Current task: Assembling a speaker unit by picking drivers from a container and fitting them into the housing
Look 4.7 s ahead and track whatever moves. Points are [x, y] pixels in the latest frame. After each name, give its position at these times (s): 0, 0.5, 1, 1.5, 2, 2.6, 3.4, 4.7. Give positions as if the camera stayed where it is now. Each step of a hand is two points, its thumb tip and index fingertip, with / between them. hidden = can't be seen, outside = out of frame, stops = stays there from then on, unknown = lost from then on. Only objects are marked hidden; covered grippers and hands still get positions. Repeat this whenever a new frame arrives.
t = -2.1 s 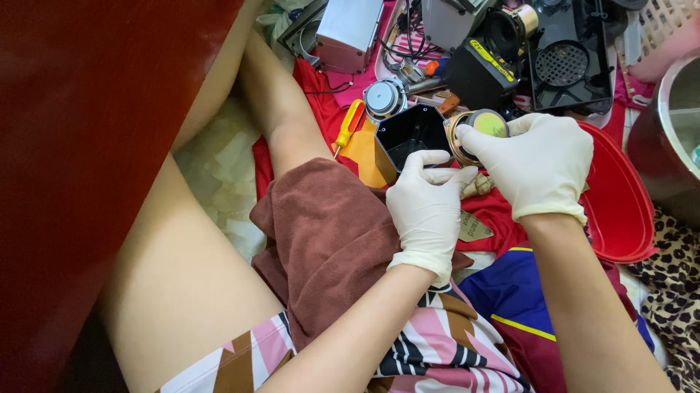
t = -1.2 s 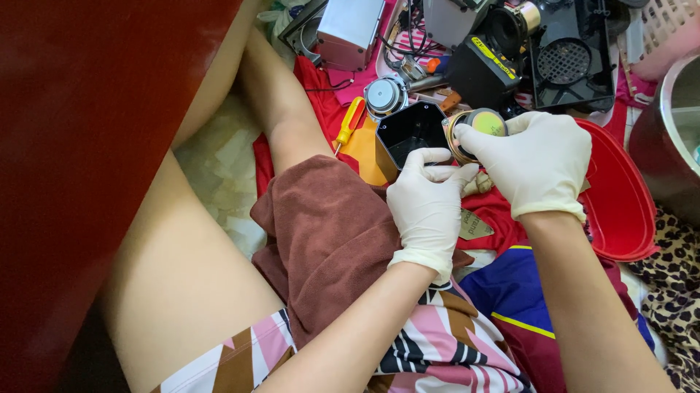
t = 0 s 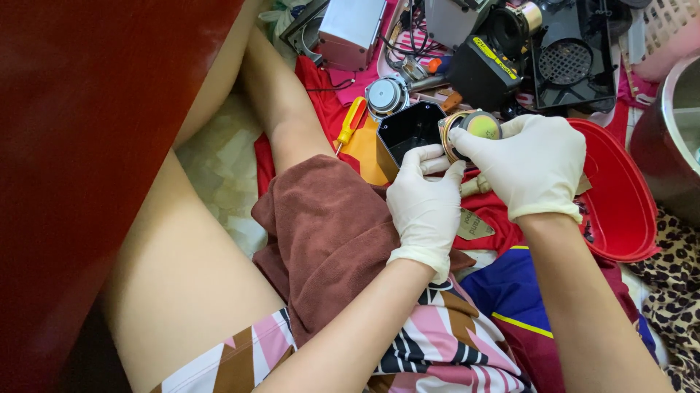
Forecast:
gold-rimmed speaker driver with yellow label: [470, 133] [475, 134] [492, 131] [498, 129] [500, 130] [494, 132] [470, 139] [424, 143]
black octagonal speaker housing: [411, 135] [411, 135] [411, 135] [411, 135] [411, 135] [422, 138] [422, 147] [419, 178]
left hand: [460, 168]/[442, 152] [465, 168]/[447, 151] [465, 167]/[449, 151] [461, 170]/[449, 152] [456, 171]/[439, 147] [439, 173]/[388, 109] [427, 196]/[393, 119] [402, 209]/[411, 146]
right hand: [454, 130]/[502, 152] [461, 131]/[505, 156] [478, 124]/[522, 155] [486, 122]/[529, 143] [487, 124]/[531, 141] [480, 126]/[520, 149] [457, 144]/[495, 152] [421, 159]/[455, 138]

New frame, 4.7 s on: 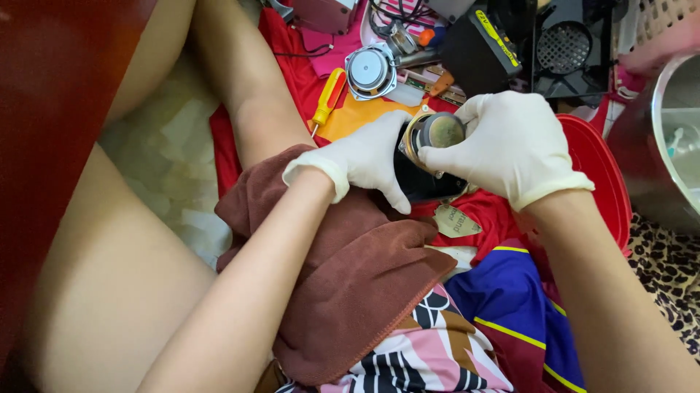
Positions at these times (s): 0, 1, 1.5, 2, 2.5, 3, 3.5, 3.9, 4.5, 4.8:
gold-rimmed speaker driver with yellow label: [432, 136] [415, 159] [411, 162] [411, 169] stops
black octagonal speaker housing: [424, 177] [414, 163] [420, 160] [425, 164] stops
left hand: [400, 208]/[411, 135] [415, 215]/[395, 120] [416, 216]/[404, 119] [413, 222]/[412, 123] [429, 218]/[408, 126] [418, 225]/[414, 128] [416, 226]/[416, 133] [419, 225]/[416, 134] [418, 228]/[415, 135] [411, 225]/[413, 132]
right hand: [429, 156]/[466, 132] [408, 183]/[443, 153] [410, 171]/[436, 161] [410, 176]/[430, 171] [418, 183]/[433, 177] [420, 183]/[437, 177] [416, 183]/[434, 177] [417, 177]/[435, 176] [419, 178]/[435, 176] [410, 176]/[435, 171]

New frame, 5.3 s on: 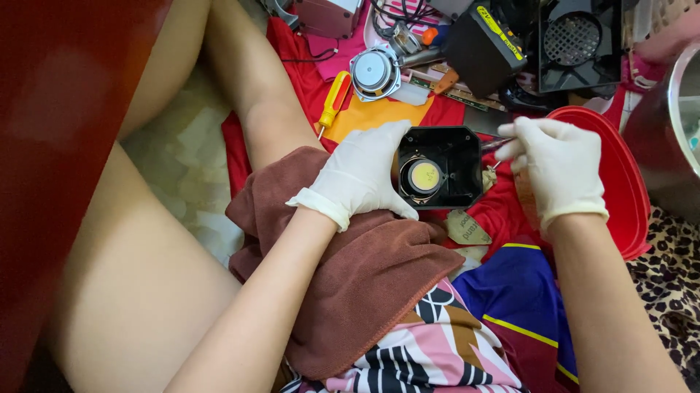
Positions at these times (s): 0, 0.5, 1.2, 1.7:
right hand: [526, 124]/[501, 130] [510, 135]/[491, 140] [436, 155]/[426, 142] [421, 181]/[426, 166]

